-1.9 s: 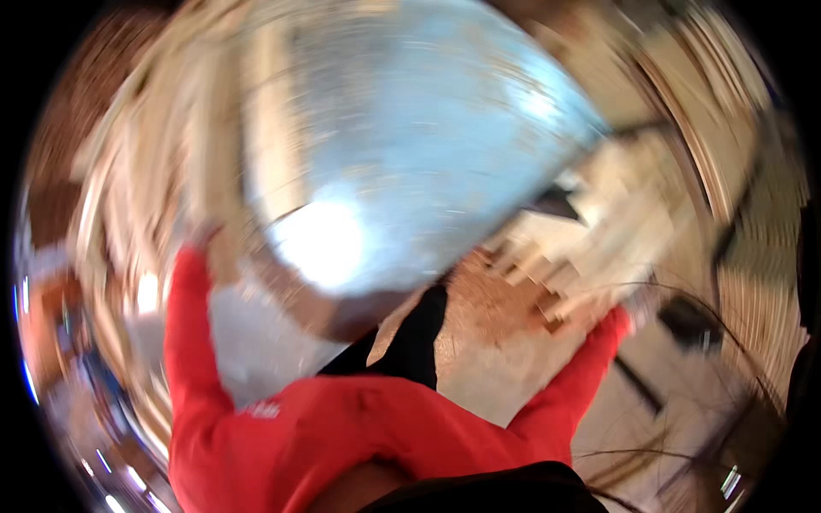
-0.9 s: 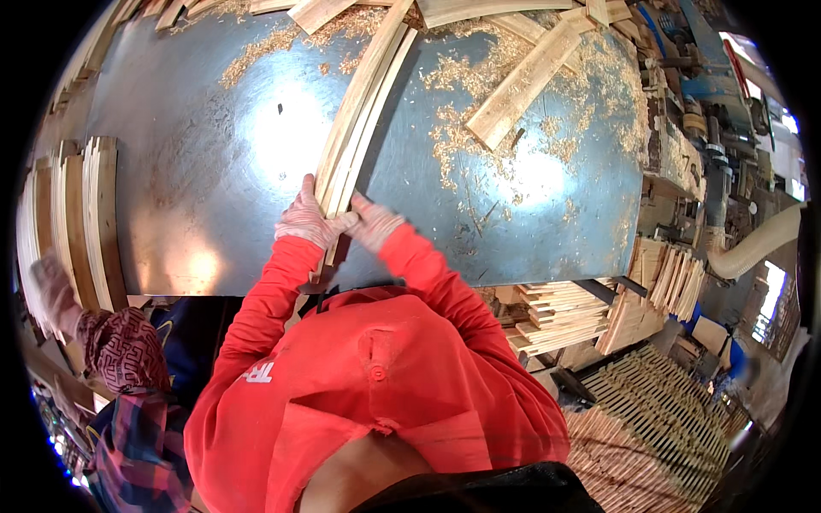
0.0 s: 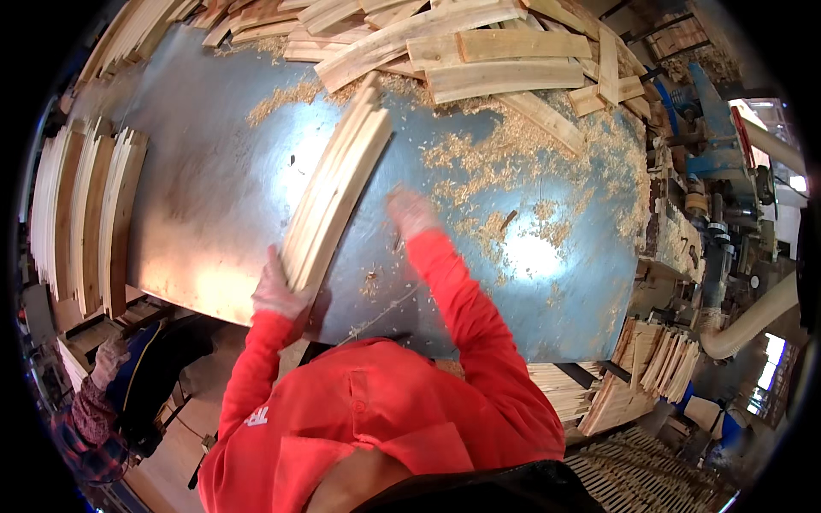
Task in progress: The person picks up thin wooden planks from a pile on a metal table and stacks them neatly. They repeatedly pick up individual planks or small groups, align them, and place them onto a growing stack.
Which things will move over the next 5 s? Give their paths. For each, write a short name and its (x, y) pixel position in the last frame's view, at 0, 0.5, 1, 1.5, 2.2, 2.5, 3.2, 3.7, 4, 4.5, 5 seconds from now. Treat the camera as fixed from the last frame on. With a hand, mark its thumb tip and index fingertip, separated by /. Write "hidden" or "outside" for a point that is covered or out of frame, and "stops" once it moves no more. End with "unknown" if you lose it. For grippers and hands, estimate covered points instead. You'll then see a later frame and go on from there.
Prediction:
bundle of thin wooden planks: (333, 186) (204, 201) (218, 141) (218, 141) hidden hidden hidden hidden hidden hidden hidden
light wooden plank: (346, 199) (215, 217) hidden hidden hidden hidden hidden hidden hidden hidden hidden
wide pale wooden plank: (504, 78) (495, 66) (496, 166) (479, 156) (477, 191) (444, 165) (230, 159) (212, 174) (205, 184) stops
yellowish wooden plank: (522, 45) (522, 45) (511, 40) (453, 159) (419, 168) (432, 163) (216, 163) (204, 172) (193, 185) stops
pale wooden plank: hidden hidden hidden hidden hidden hidden (379, 49) (379, 49) (336, 95) (278, 115) (268, 106)
wooden plank with dark streak: hidden hidden hidden hidden hidden hidden hidden hidden (388, 96) (417, 131) (613, 171)
left hand: (311, 291)/(267, 250) (210, 270)/(177, 245) (448, 65)/(451, 27) (409, 186)/(396, 181) (425, 164)/(416, 154) (414, 208)/(401, 184) (212, 258)/(191, 236) (193, 267)/(164, 249) (275, 163)/(262, 154) (290, 123)/(275, 97) (418, 147)/(426, 111)
right hand: (389, 201)/(387, 202) (441, 104)/(447, 104) (437, 259)/(445, 246) (447, 218)/(424, 204) (458, 216)/(462, 211) (414, 215)/(432, 205) (412, 125)/(423, 106) (403, 45)/(448, 23) (367, 108)/(403, 84) (419, 136)/(423, 131) (617, 63)/(612, 40)

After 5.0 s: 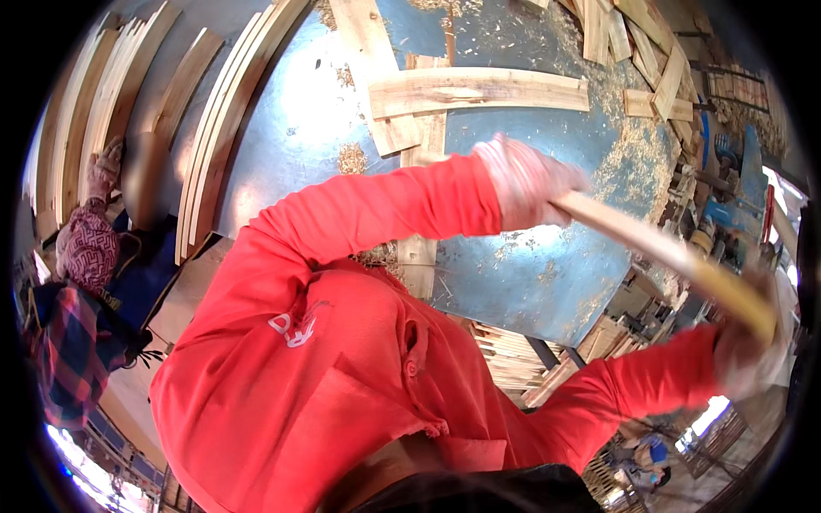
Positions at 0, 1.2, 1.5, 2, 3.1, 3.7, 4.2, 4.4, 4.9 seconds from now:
long pale wooden plank: (477, 91) (477, 91) (477, 91) (477, 91) (477, 91) (420, 24) (462, 72) (480, 109) (422, 119)
knotty wooden plank: (423, 141) (438, 206) (479, 220) (405, 139) (424, 134) (409, 139) (411, 127) (391, 136) (400, 127)
pale wooden plank: (372, 64) (289, 147) (308, 136) (411, 90) (313, 115) (264, 74) (250, 118) (250, 118) hidden
wooden plank with dark streak: (661, 250) (566, 174) (566, 174) (566, 174) (566, 174) (566, 174) (566, 174) (566, 174) (567, 165)
left hand: (554, 213)/(572, 173) (283, 119)/(280, 110) (296, 124)/(291, 111) (386, 125)/(381, 116) (299, 89)/(290, 83) (272, 137)/(242, 112) (428, 145)/(404, 109) (393, 116)/(384, 92) (415, 122)/(401, 105)
right hand: (739, 308)/(748, 275) (429, 238)/(439, 213) (479, 246)/(478, 215) (378, 209)/(414, 171) (446, 187)/(456, 170) (466, 96)/(500, 65) (486, 111)/(463, 115) (492, 151)/(462, 142) (543, 192)/(586, 196)

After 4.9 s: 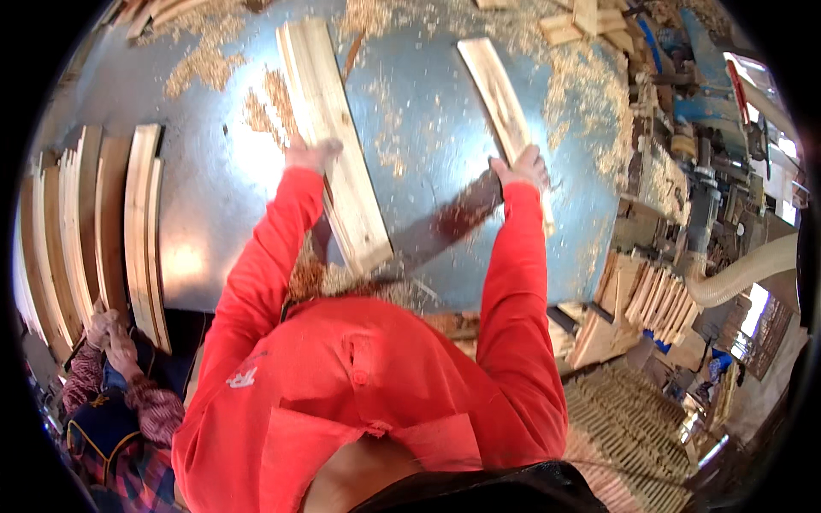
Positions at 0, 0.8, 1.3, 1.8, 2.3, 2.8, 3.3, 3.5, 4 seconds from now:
long pale wooden plank: (336, 141) (174, 153) (186, 210) (186, 210) (186, 210) (186, 210) hidden hidden hidden
knotty wooden plank: (327, 154) (166, 160) (175, 209) (175, 209) (175, 209) (175, 209) hidden hidden hidden
long wooden plank: hidden outside outside outside (418, 76) (415, 161) (280, 182) (300, 191) (291, 155)
wide wooden plank: hidden outside outside outside (391, 101) (391, 101) (431, 122) (370, 178) (321, 159)
left hand: (335, 145)/(318, 134) (189, 225)/(159, 216) (159, 83)/(135, 69) outside (376, 221)/(375, 188) (423, 219)/(405, 154) (291, 217)/(290, 165) (303, 189)/(299, 160) (317, 193)/(310, 173)
right hand: (492, 160)/(540, 145) (379, 31)/(385, 25) outside outside (465, 181)/(477, 172) (439, 179)/(447, 138) (429, 139)/(434, 127) (391, 99)/(387, 82) (421, 54)/(453, 42)

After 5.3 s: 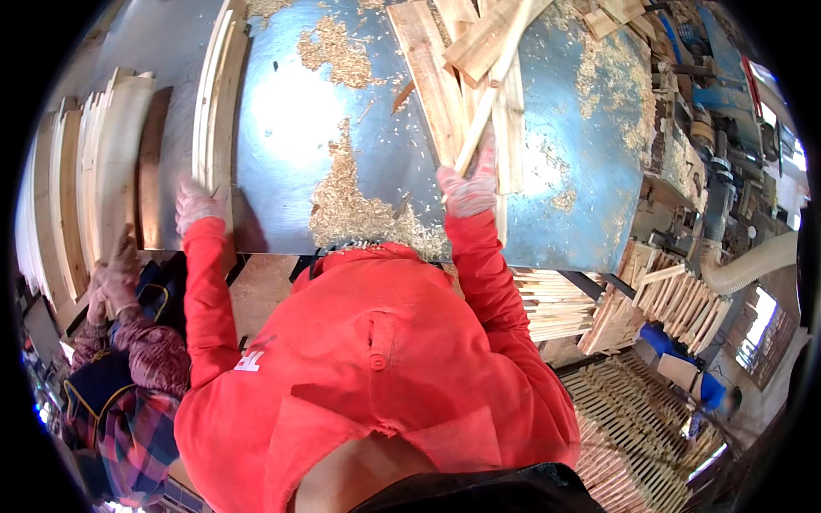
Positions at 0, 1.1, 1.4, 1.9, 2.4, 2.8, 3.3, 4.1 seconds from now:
long wooden plank: (218, 109) (221, 130) (221, 130) hidden hidden hidden hidden hidden
wide wooden plank: (228, 113) (231, 132) (231, 132) hidden hidden hidden hidden hidden
knotty tan wooden plank: (494, 83) (304, 125) stops
bundle of pale wooden planks: hidden (437, 135) (405, 148) (379, 136) (404, 132) (390, 139) (343, 131) (392, 92)
left hand: (225, 179)/(186, 170) (421, 159)/(424, 141) (400, 160)/(392, 134) (380, 150)/(357, 133) (399, 141)/(373, 121) (390, 139)/(364, 132) (343, 128)/(321, 106) (404, 149)/(346, 115)
right hand: (441, 171)/(484, 131) (472, 173)/(490, 150) (496, 143)/(530, 120) (509, 226)/(493, 195) (406, 169)/(405, 149) (422, 176)/(451, 139) (473, 151)/(474, 137) (406, 159)/(409, 144)

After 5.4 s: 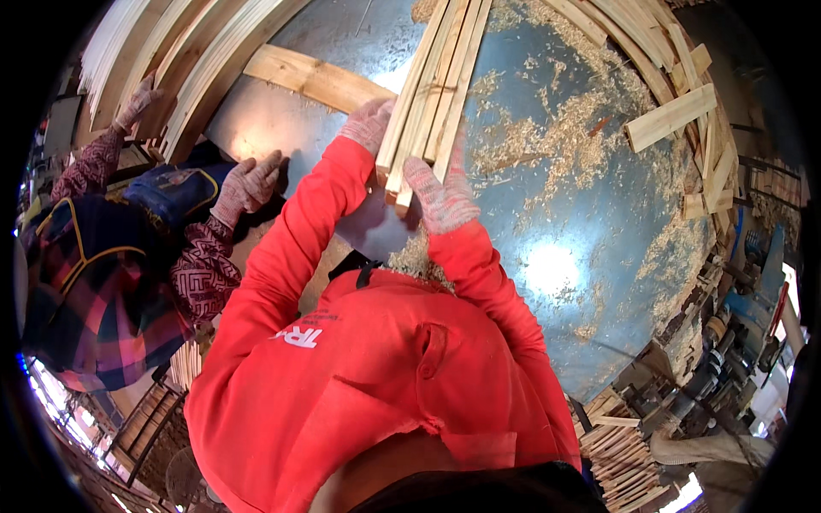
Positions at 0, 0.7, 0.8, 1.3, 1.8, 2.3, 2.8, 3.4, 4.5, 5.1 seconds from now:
bundle of pale wooden planks: (434, 96) (434, 51) (430, 46) (447, 85) (461, 60) (434, 86) (412, 70) (350, 29) (362, 5) (362, 5)
loose bunch of wooden planks: hidden hidden hidden hidden hidden hidden hidden (599, 4) outside (554, 26)
left hand: (394, 101)/(400, 101) (431, 98)/(387, 63) (410, 83)/(382, 57) (390, 32)/(402, 49) (459, 100)/(436, 85) (432, 54)/(402, 61) (419, 72)/(382, 38) (340, 51)/(318, 10) outside outside
right hand: (405, 166)/(453, 127) (380, 162)/(424, 106) (392, 153)/(423, 102) (501, 110)/(497, 104) (509, 91)/(501, 95) (422, 103)/(466, 83) (412, 164)/(429, 121) (588, 108)/(626, 121) (641, 24)/(666, 27) (624, 75)/(627, 83)

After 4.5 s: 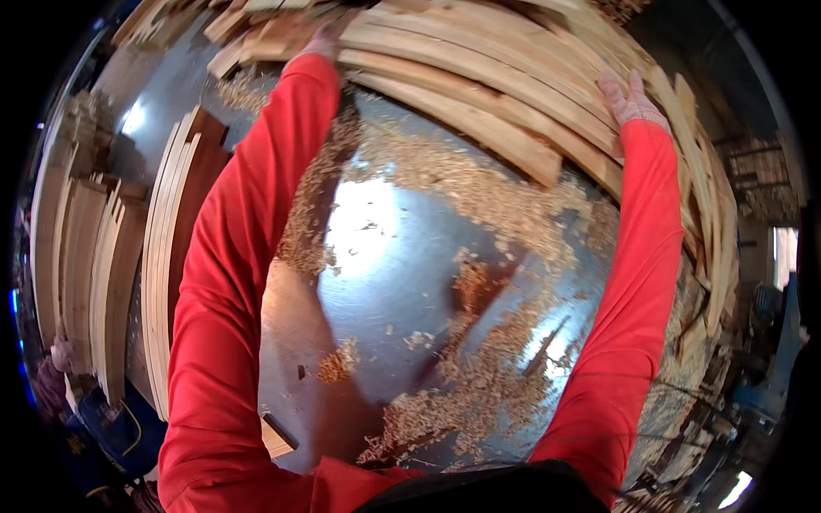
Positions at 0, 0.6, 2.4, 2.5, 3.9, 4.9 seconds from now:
loose bunch of wooden planks: (481, 83) (461, 158) (506, 391) stops
pale wooden plank: hidden hidden (461, 121) (458, 121) (599, 357) (521, 510)
light wooden plank: hidden hidden (473, 36) (473, 36) (480, 18) (335, 429)
left hand: (361, 9)/(338, 24) (340, 103)/(344, 117) (438, 109)/(372, 124) (446, 92)/(376, 114) (486, 67)/(451, 31) (320, 476)/(365, 468)
right hand: (609, 90)/(645, 77) (590, 231)/(597, 220) (577, 447)/(613, 429) (580, 434)/(625, 413) (510, 472)/(587, 428) (366, 464)/(333, 373)

